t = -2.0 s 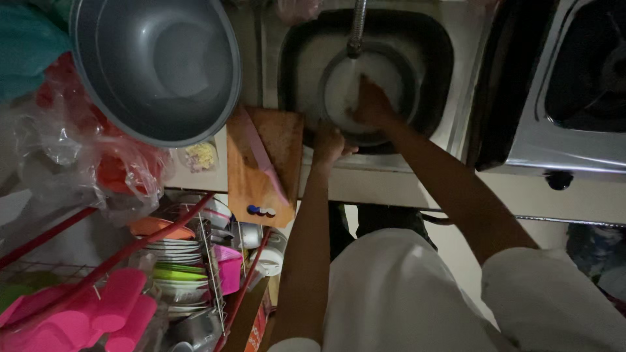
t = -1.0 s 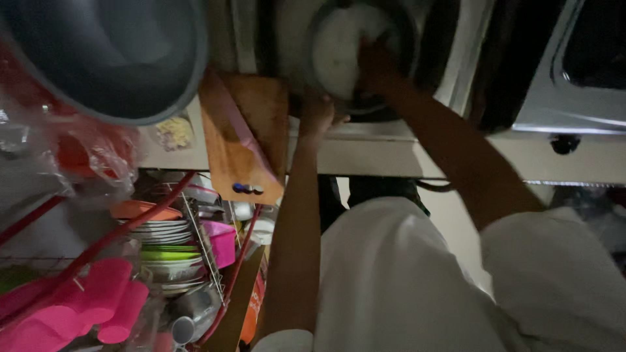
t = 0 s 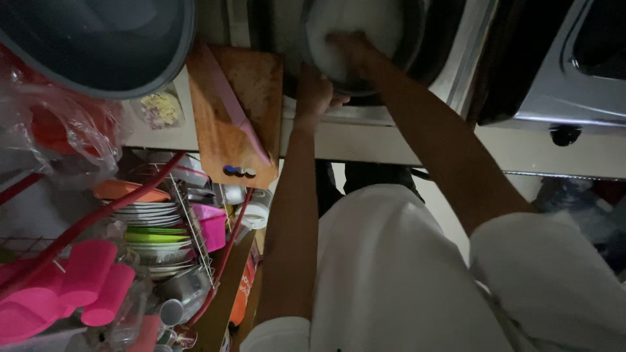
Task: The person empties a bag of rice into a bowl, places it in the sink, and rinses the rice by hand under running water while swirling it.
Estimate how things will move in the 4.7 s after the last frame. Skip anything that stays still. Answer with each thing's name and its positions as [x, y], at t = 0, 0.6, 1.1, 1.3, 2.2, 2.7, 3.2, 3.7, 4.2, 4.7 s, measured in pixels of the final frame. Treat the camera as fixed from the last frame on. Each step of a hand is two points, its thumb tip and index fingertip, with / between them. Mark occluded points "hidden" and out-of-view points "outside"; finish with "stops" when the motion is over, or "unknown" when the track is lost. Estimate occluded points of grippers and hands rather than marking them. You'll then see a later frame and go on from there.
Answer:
dark grey pot of rice: [362, 41] [367, 17] [367, 17] [367, 17] [367, 17] [367, 17] [365, 26] stops
left hand: [324, 71]/[330, 65] [313, 85]/[305, 72] outside outside outside [345, 77]/[313, 58] [345, 86]/[337, 72] [339, 80]/[339, 68] [340, 83]/[339, 74] [353, 90]/[345, 95]
right hand: [320, 58]/[339, 32] [328, 19]/outside [330, 30]/[355, 4] [334, 23]/[362, 9] [346, 41]/[351, 23] [321, 40]/[338, 12] [325, 24]/outside [336, 47]/[354, 15] [332, 37]/[350, 2] [317, 42]/[325, 3]

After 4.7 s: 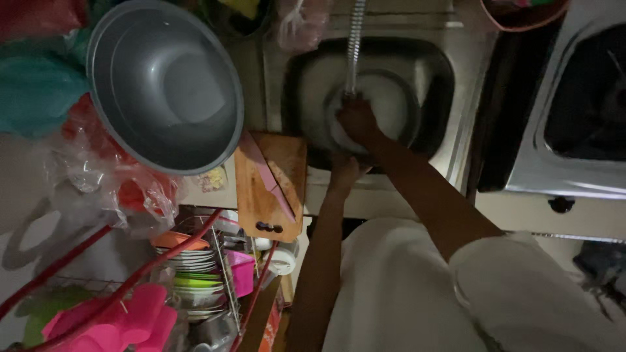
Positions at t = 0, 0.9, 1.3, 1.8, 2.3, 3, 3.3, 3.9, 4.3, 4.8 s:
dark grey pot of rice: [372, 114] [370, 126] [374, 122] [370, 120] [373, 124] [372, 124] [376, 124] [375, 125] [370, 127] [366, 139]
left hand: [364, 162]/[358, 164] [362, 164]/[359, 151] [355, 157]/[364, 155] [363, 158]/[362, 154] [369, 173]/[357, 169] [368, 171]/[360, 168] [356, 157]/[356, 149] [365, 162]/[365, 152] [358, 155]/[361, 153] [349, 157]/[351, 160]
right hand: [334, 125]/[341, 97] [358, 136]/[368, 108] [351, 139]/[353, 112] [365, 133]/[364, 114] [362, 138]/[360, 122] [352, 119]/[349, 108] [352, 120]/[348, 109] [356, 136]/[355, 128] [351, 128]/[349, 119] [372, 125]/[359, 112]

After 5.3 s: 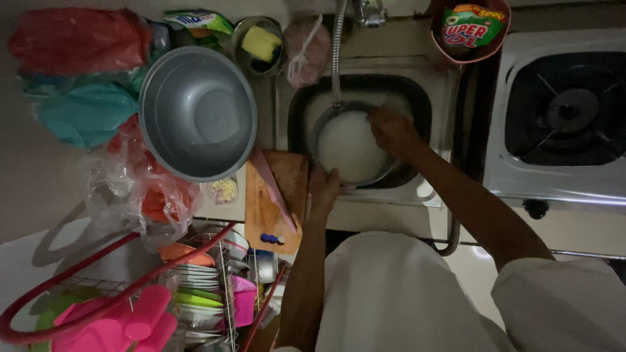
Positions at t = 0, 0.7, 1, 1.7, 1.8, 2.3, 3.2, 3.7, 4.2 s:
dark grey pot of rice: [354, 144] [348, 177] [344, 195] [348, 198] [349, 203] [338, 213] [333, 213] [334, 213] [333, 218]
left hand: [335, 169]/[334, 165] [321, 211]/[309, 207] [317, 225]/[305, 217] [333, 237]/[337, 223] [331, 239]/[339, 228] [318, 251]/[308, 225] [318, 249]/[299, 239] [322, 245]/[300, 234] [319, 248]/[302, 243]
right hand: [377, 126]/[374, 113] [383, 157]/[380, 144] [371, 178]/[369, 163] [373, 184]/[372, 168] [372, 186]/[372, 170] [361, 193]/[355, 161] [340, 220]/[334, 192] [344, 220]/[338, 188] [346, 226]/[338, 190]

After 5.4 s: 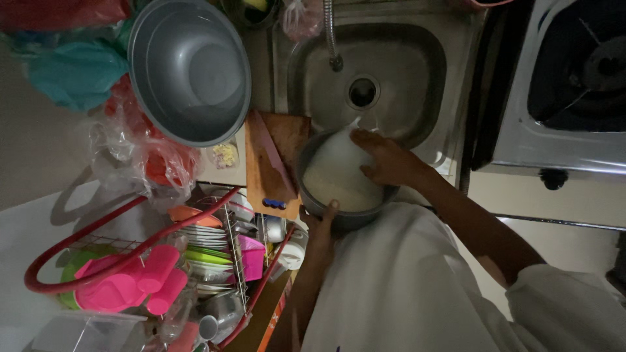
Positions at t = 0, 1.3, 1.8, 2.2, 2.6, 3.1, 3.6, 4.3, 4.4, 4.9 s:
right hand: [362, 169]/[353, 132] [339, 162]/[325, 149] [337, 155]/[326, 149] [338, 160]/[324, 146] [339, 166]/[324, 149] [339, 163]/[325, 148] [331, 152]/[340, 155] [327, 150]/[332, 148] stops

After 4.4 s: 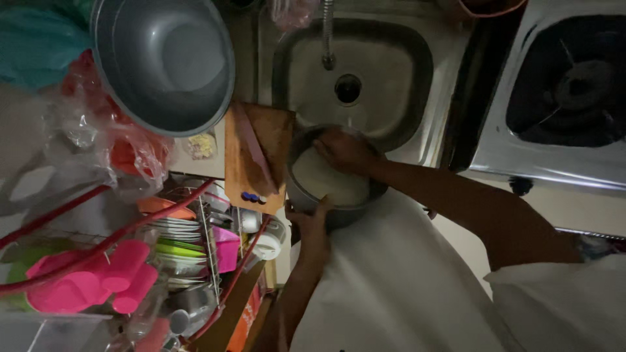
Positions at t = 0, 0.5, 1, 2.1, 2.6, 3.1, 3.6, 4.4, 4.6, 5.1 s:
left hand: [328, 198]/[288, 200] [333, 197]/[290, 200] [331, 195]/[286, 202] [329, 195]/[286, 200] [330, 192]/[287, 196] [334, 191]/[286, 199] [337, 188]/[288, 196] stops
right hand: [318, 146]/[322, 143] [322, 143]/[323, 144] [323, 145]/[323, 146] [324, 145]/[322, 146] [324, 145]/[326, 149] [326, 144]/[329, 148] [328, 146]/[324, 147] stops

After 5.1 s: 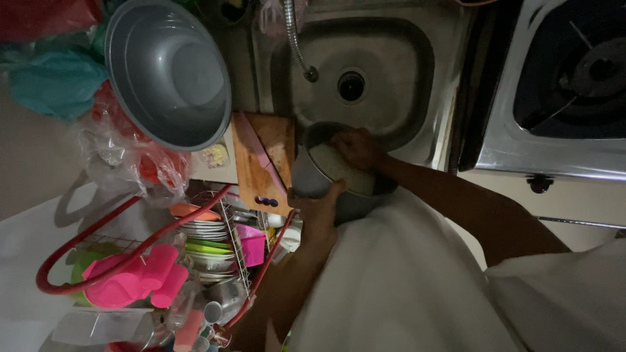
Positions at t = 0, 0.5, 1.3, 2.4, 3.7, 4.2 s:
left hand: [344, 184]/[296, 192] [345, 184]/[302, 193] [352, 179]/[298, 184] [358, 180]/[310, 185] [358, 177]/[298, 193] [361, 176]/[311, 191]

